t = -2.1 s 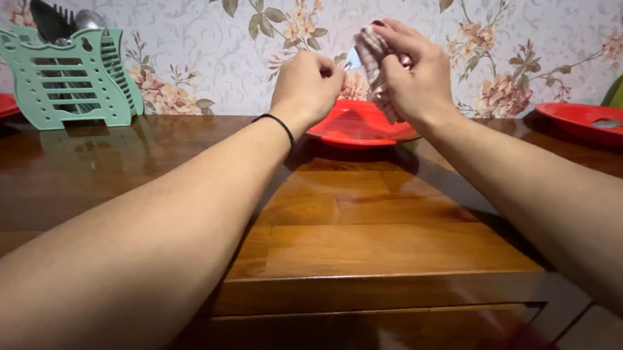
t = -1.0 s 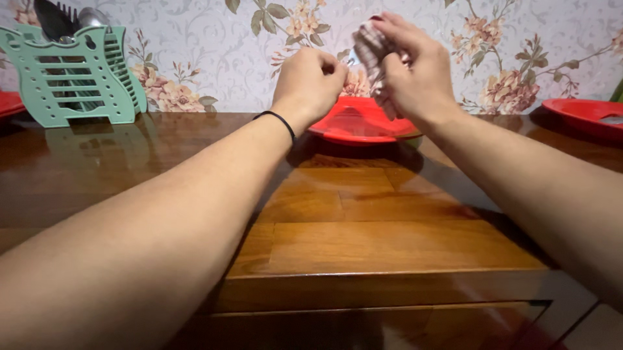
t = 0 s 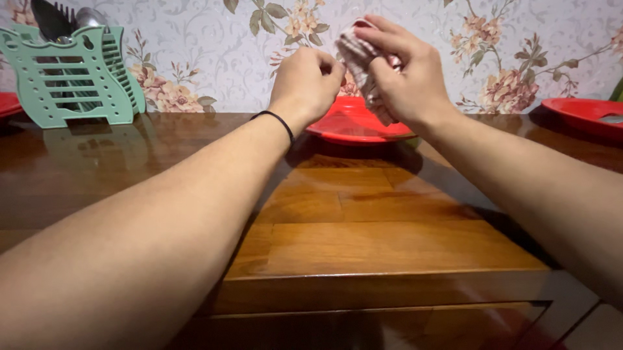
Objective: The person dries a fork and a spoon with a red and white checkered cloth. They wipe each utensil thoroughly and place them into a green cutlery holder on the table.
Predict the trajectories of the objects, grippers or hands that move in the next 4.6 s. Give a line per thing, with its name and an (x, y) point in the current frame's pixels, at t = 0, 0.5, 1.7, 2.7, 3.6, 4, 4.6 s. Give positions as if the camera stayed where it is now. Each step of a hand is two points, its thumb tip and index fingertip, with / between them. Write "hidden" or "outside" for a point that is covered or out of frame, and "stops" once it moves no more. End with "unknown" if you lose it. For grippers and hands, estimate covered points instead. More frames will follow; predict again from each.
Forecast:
red and white checkered cloth: (364, 64) (366, 65) (363, 61) (373, 53) (380, 52) (383, 52) (363, 64)
right hand: (381, 60)/(362, 33) (382, 59)/(366, 30) (382, 56)/(362, 31) (385, 45)/(368, 15) (396, 40)/(380, 11) (392, 45)/(370, 19) (387, 58)/(364, 36)

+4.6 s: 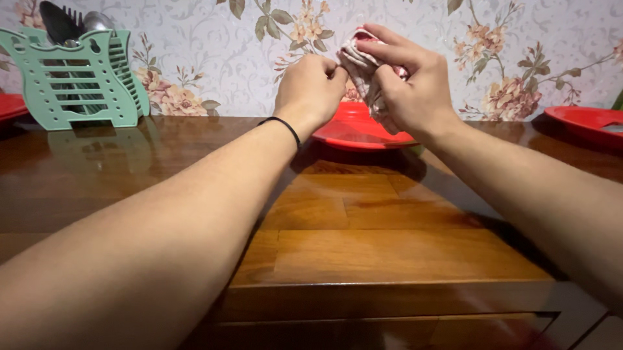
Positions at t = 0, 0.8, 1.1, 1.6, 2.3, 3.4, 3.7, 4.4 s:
metal fork: hidden hidden (352, 67) (352, 65) (351, 62) (350, 62) (350, 62) (357, 50)
red and white checkered cloth: (365, 74) (368, 72) (376, 69) (372, 60) (379, 59) (355, 68) (378, 60) (407, 60)
left hand: (347, 69)/(341, 83) (346, 69)/(343, 81) (347, 68)/(343, 84) (346, 63)/(340, 78) (345, 65)/(341, 77) (338, 68)/(333, 78) (344, 66)/(339, 75) (355, 52)/(346, 85)
right hand: (388, 68)/(366, 46) (386, 64)/(369, 42) (395, 57)/(377, 29) (389, 51)/(372, 20) (396, 54)/(379, 24) (372, 78)/(353, 45) (391, 51)/(378, 18) (407, 43)/(370, 56)

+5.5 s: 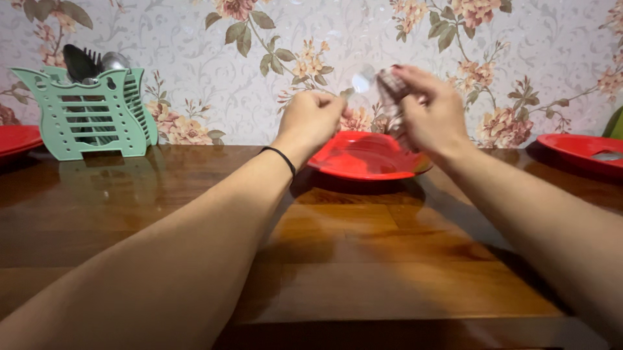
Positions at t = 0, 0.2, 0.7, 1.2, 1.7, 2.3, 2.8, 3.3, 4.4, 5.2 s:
metal fork: (349, 92) (312, 74) (323, 80) (363, 80) (349, 110) (341, 115) (340, 109) (341, 110) (362, 108) (343, 114)
red and white checkered cloth: (393, 99) (407, 100) (379, 113) (408, 104) (399, 115) (391, 122) (408, 89) (368, 105) (393, 110) (370, 119)
left hand: (342, 102)/(348, 117) (320, 77)/(325, 83) (336, 77)/(328, 86) (303, 74)/(310, 101) (323, 86)/(311, 126) (326, 85)/(309, 125) (321, 82)/(309, 124) (330, 75)/(321, 122) (342, 80)/(328, 129) (342, 78)/(333, 125)
right hand: (411, 102)/(396, 75) (428, 87)/(416, 49) (392, 100)/(362, 75) (422, 90)/(406, 97) (411, 99)/(400, 113) (402, 108)/(377, 101) (423, 75)/(411, 43) (368, 121)/(362, 84) (403, 104)/(390, 75) (386, 116)/(364, 93)

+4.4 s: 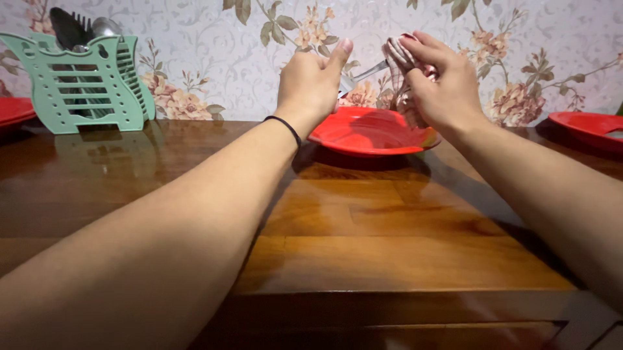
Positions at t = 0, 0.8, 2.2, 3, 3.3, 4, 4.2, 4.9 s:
metal fork: (370, 72) (349, 80) (366, 75) (360, 75) (360, 76) (362, 78) (351, 82) (368, 76)
red and white checkered cloth: (403, 76) (378, 85) (397, 84) (388, 84) (371, 86) (389, 83) (380, 88) (397, 83)
right hand: (414, 69)/(402, 37) (396, 81)/(373, 56) (420, 69)/(393, 49) (408, 74)/(381, 53) (393, 79)/(367, 59) (406, 71)/(387, 48) (393, 77)/(374, 57) (410, 70)/(394, 47)

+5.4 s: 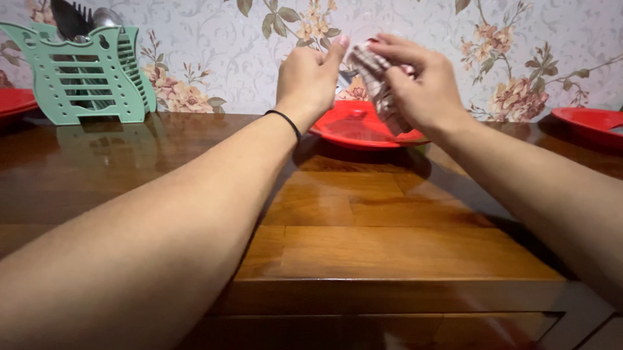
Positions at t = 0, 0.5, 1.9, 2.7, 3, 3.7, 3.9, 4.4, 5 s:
metal fork: (349, 75) (341, 72) (357, 59) (358, 62) (340, 69) (340, 58) (334, 34) (393, 47) (394, 39)
red and white checkered cloth: (377, 80) (371, 79) (390, 68) (392, 77) (377, 78) (375, 75) (391, 72) (390, 77) (392, 67)
left hand: (346, 38)/(330, 90) (341, 34)/(326, 89) (339, 29)/(328, 86) (340, 34)/(326, 87) (335, 31)/(325, 85) (330, 35)/(322, 81) (327, 37)/(328, 67) (368, 68)/(348, 31) (347, 33)/(361, 70)
right hand: (394, 70)/(372, 47) (392, 74)/(365, 51) (408, 58)/(385, 33) (410, 59)/(385, 39) (394, 69)/(365, 53) (388, 62)/(367, 43) (402, 55)/(406, 7) (407, 65)/(403, 29) (409, 50)/(412, 8)

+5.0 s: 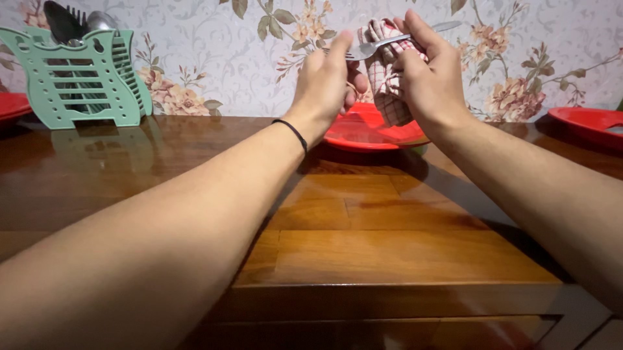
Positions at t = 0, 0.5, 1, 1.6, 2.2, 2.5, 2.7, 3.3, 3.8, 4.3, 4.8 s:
metal fork: (391, 40) (359, 30) (348, 35) (353, 41) (351, 41) (358, 41) (333, 47) (365, 40) (339, 55) (352, 43) (364, 32)
red and white checkered cloth: (389, 68) (430, 40) (382, 48) (379, 64) (377, 67) (383, 62) (361, 67) (392, 62) (366, 65) (377, 60) (395, 43)
left hand: (344, 34)/(359, 72) (290, 32)/(311, 65) (295, 22)/(316, 60) (317, 21)/(337, 61) (319, 21)/(331, 62) (315, 21)/(340, 64) (314, 20)/(340, 67) (313, 25)/(338, 66) (315, 33)/(330, 79) (317, 33)/(331, 70) (314, 27)/(332, 65)
right hand: (406, 51)/(409, 9) (452, 26)/outside (408, 46)/(385, 1) (395, 62)/(373, 23) (399, 58)/(382, 18) (399, 56)/(384, 18) (389, 61)/(369, 21) (406, 51)/(393, 11) (388, 65)/(366, 26) (397, 58)/(374, 24) (409, 44)/(391, 7)

